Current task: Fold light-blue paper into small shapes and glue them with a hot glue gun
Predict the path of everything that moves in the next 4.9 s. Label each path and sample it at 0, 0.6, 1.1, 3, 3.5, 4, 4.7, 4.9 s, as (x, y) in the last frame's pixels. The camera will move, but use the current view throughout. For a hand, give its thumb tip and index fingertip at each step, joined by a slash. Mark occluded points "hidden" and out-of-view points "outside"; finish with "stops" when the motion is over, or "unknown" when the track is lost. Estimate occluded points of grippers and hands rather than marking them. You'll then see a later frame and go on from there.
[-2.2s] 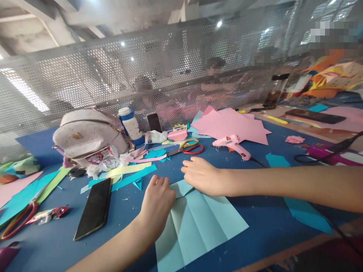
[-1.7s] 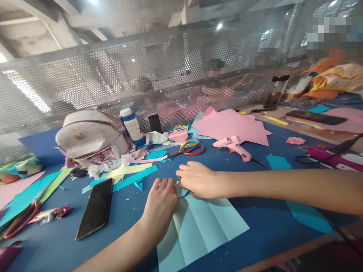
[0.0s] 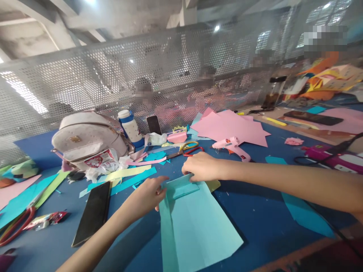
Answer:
creased light-blue paper sheet: (196, 222) (202, 219) (208, 212) (199, 193) (201, 186) (203, 187) (207, 185) (206, 186)
pink hot glue gun: (232, 147) (232, 147) (232, 147) (231, 146) (248, 130) (222, 176) (200, 171) (201, 170)
left hand: (163, 188)/(170, 179) (174, 184)/(175, 182) (178, 185)/(182, 174) (174, 180)/(178, 177) (173, 178)/(176, 175) (175, 177)/(177, 173) (179, 178)/(183, 173) (178, 177)/(182, 172)
right hand: (193, 179)/(189, 178) (191, 181)/(184, 178) (205, 179)/(206, 180) (246, 153)/(241, 153) (249, 137)/(263, 150) (224, 184)/(228, 187) (205, 178)/(217, 183) (207, 177)/(217, 184)

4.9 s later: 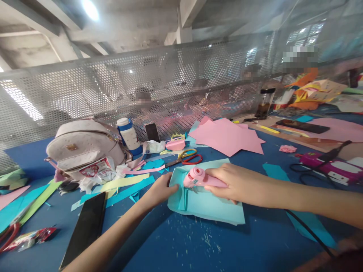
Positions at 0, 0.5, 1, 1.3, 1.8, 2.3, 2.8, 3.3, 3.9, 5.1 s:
creased light-blue paper sheet: (206, 195) (206, 195) (206, 193) (207, 194) (206, 192) (206, 190) (205, 190) (206, 193) (206, 189) (205, 187)
pink hot glue gun: (201, 178) (200, 185) (198, 183) (200, 183) (200, 180) (201, 173) (201, 179) (200, 188) (202, 169) (202, 168)
right hand: (207, 186)/(218, 193) (209, 190)/(220, 196) (203, 188)/(210, 192) (204, 188)/(217, 194) (205, 186)/(218, 191) (205, 176)/(210, 180) (206, 184)/(219, 190) (208, 193)/(221, 200) (207, 173)/(212, 178) (206, 172)/(209, 175)

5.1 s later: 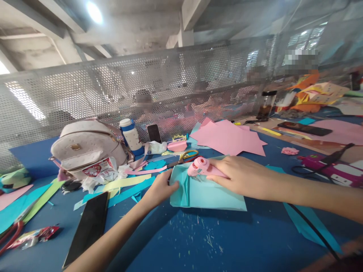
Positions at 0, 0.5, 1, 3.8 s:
creased light-blue paper sheet: (207, 188) (207, 187) (207, 197) (190, 221)
pink hot glue gun: (205, 168) (205, 169) hidden (239, 161)
left hand: (177, 182)/(181, 176) (177, 182)/(181, 176) (175, 181)/(179, 177) (163, 190)/(165, 187)

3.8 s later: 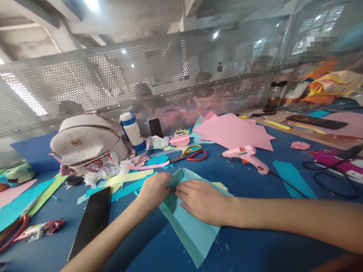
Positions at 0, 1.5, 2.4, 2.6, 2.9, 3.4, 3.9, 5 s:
creased light-blue paper sheet: (195, 218) (197, 228) (197, 224) (197, 224) (198, 227) (197, 226) (197, 224) (198, 222)
left hand: (167, 186)/(168, 183) (167, 192)/(171, 188) (163, 192)/(167, 189) (164, 191)/(168, 189) (171, 191)/(172, 189) (165, 193)/(169, 190) (162, 194)/(169, 189) (169, 185)/(171, 187)

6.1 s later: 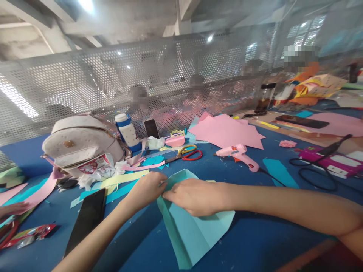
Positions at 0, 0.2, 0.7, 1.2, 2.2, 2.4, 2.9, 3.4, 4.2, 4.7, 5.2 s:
left hand: (164, 182)/(162, 190) (163, 184)/(163, 191) (165, 185)/(165, 188) (164, 184)/(165, 188) (183, 225)/(182, 205) (183, 224)/(182, 204) (183, 225)/(182, 205) (188, 212)/(190, 196) (187, 213)/(191, 193) (192, 217)/(194, 194) (190, 220)/(191, 198)
right hand: (184, 204)/(174, 204) (187, 207)/(175, 206) (179, 173)/(176, 174) (182, 187)/(183, 191) (179, 190)/(180, 197) (179, 189)/(180, 196) (178, 194)/(181, 200) (183, 173)/(182, 171) (187, 172)/(189, 178) stops

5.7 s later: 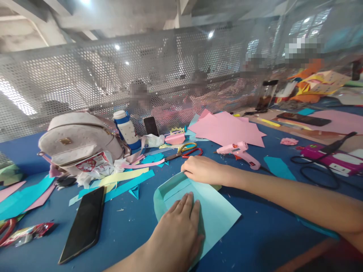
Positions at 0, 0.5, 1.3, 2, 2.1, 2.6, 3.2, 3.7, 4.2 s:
creased light-blue paper sheet: (196, 215) (196, 215) (196, 214) (197, 206) (199, 210) (199, 215) (198, 210) (198, 210) (201, 212)
left hand: (202, 231)/(200, 201) (192, 231)/(186, 198) (166, 182)/(165, 188) (165, 183)/(171, 179) (167, 184)/(174, 173) (171, 184)/(174, 184) (172, 186)/(174, 186) (172, 184)/(174, 184) (173, 187)/(172, 189)
right hand: (189, 170)/(189, 176) (189, 170)/(189, 176) (183, 178)/(188, 182) (190, 182)/(192, 182) (191, 181)/(192, 182) (184, 181)/(183, 181) (189, 181)/(186, 181) (190, 177)/(186, 179) (186, 179)/(183, 180)

